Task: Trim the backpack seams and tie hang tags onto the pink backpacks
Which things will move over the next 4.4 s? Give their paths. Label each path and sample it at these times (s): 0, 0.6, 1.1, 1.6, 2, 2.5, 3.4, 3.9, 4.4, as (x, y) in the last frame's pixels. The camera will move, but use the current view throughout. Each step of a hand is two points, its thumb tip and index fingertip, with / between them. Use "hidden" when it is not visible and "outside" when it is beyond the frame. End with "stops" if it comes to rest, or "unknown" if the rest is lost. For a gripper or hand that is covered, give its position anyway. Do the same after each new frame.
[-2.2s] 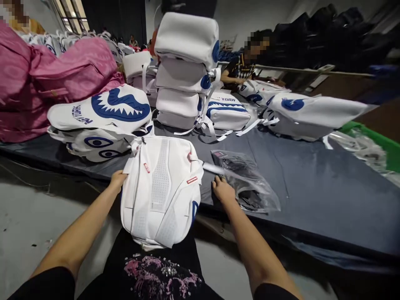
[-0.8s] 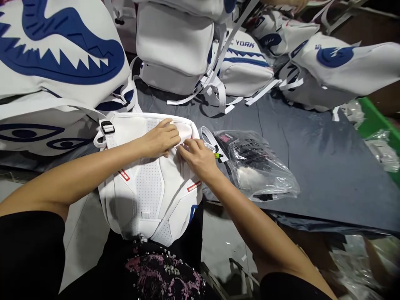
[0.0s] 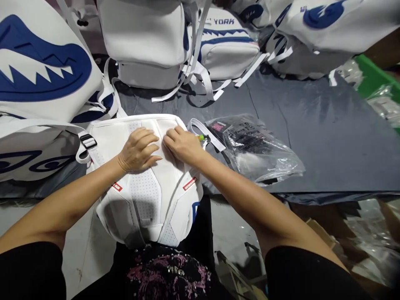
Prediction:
white backpack: (148, 180) (141, 184) (140, 174) (139, 171) (136, 168) (135, 168) (136, 168) (150, 191) (176, 271)
green and black pen-shaped tool: (201, 138) (185, 163) (204, 184) (201, 177) (196, 172) (199, 175) (194, 168) (195, 168) (263, 226)
left hand: (162, 159)/(161, 150) (171, 170)/(171, 168) (172, 166)/(175, 155) (174, 171)/(169, 174) (175, 167)/(169, 174) (175, 166)/(169, 174) (176, 167)/(171, 170) (167, 166)/(169, 159) (197, 219)/(175, 204)
right hand: (163, 137)/(164, 139) (175, 138)/(176, 126) (192, 177)/(190, 166) (186, 166)/(186, 175) (182, 165)/(183, 173) (182, 165)/(184, 172) (181, 164)/(183, 172) (178, 164)/(181, 168) (213, 198)/(209, 172)

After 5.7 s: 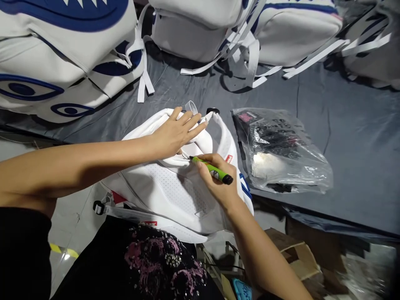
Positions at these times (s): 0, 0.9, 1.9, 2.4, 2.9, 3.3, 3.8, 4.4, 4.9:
green and black pen-shaped tool: (212, 169) (204, 168) (195, 162) (194, 163) (194, 162) (179, 158) stops
left hand: (181, 149)/(206, 124) (188, 148)/(217, 125) (186, 148)/(210, 124) (183, 143)/(207, 124) (177, 146)/(202, 120) (170, 145)/(193, 115) (157, 145)/(189, 116) (161, 138)/(187, 118) (152, 138)/(180, 110)
right hand: (196, 165)/(197, 162) (196, 167)/(188, 160) (188, 162)/(183, 156) (185, 160)/(181, 155) (185, 161)/(181, 157) (171, 157)/(166, 148) (171, 158)/(166, 152) (173, 157)/(167, 151) (168, 156)/(163, 148)

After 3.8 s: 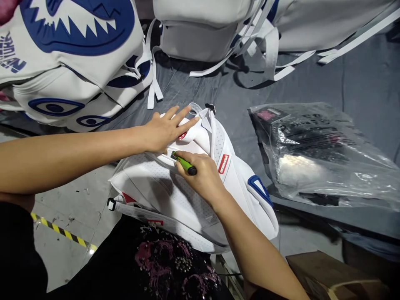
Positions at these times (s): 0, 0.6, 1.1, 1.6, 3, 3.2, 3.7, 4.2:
white backpack: (193, 185) (191, 186) (190, 184) (192, 184) (185, 179) (172, 181) (168, 181) (175, 184)
green and black pen-shaped tool: (184, 163) (187, 162) (184, 161) (173, 158) (169, 155) (164, 158) (317, 204) hidden
clear plastic bag of black tags: (322, 154) (322, 154) (322, 154) (322, 154) (322, 154) (322, 154) (315, 150) (308, 137)
left hand: (166, 150)/(197, 119) (169, 143)/(195, 122) (160, 142)/(187, 114) (159, 140)/(186, 114) (159, 140)/(185, 116) (158, 139)/(180, 116) (160, 133)/(178, 114) (158, 136)/(177, 113)
right hand: (178, 162)/(173, 157) (180, 162)/(174, 155) (174, 160)/(170, 153) (166, 158)/(161, 150) (165, 154)/(161, 148) (158, 155)/(156, 149) (323, 208)/(325, 194) (284, 145)/(286, 129)

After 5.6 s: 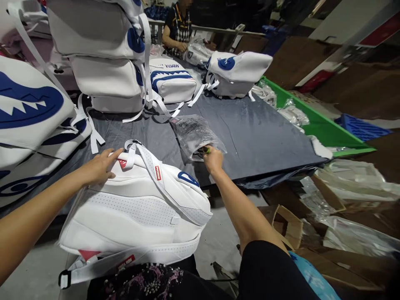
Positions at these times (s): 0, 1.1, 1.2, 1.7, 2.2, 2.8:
white backpack: (138, 208) (138, 212) (136, 212) (123, 193) (138, 217) (146, 209)
green and black pen-shaped tool: hidden (138, 178) (128, 185) (120, 174) (159, 179) (184, 149)
clear plastic bag of black tags: hidden (192, 142) (192, 142) (192, 142) (192, 142) (186, 135)
left hand: (113, 174)/(120, 151) (106, 193)/(109, 188) (106, 194)/(109, 189) (116, 187)/(98, 170) (103, 187)/(99, 182) (105, 187)/(97, 189)

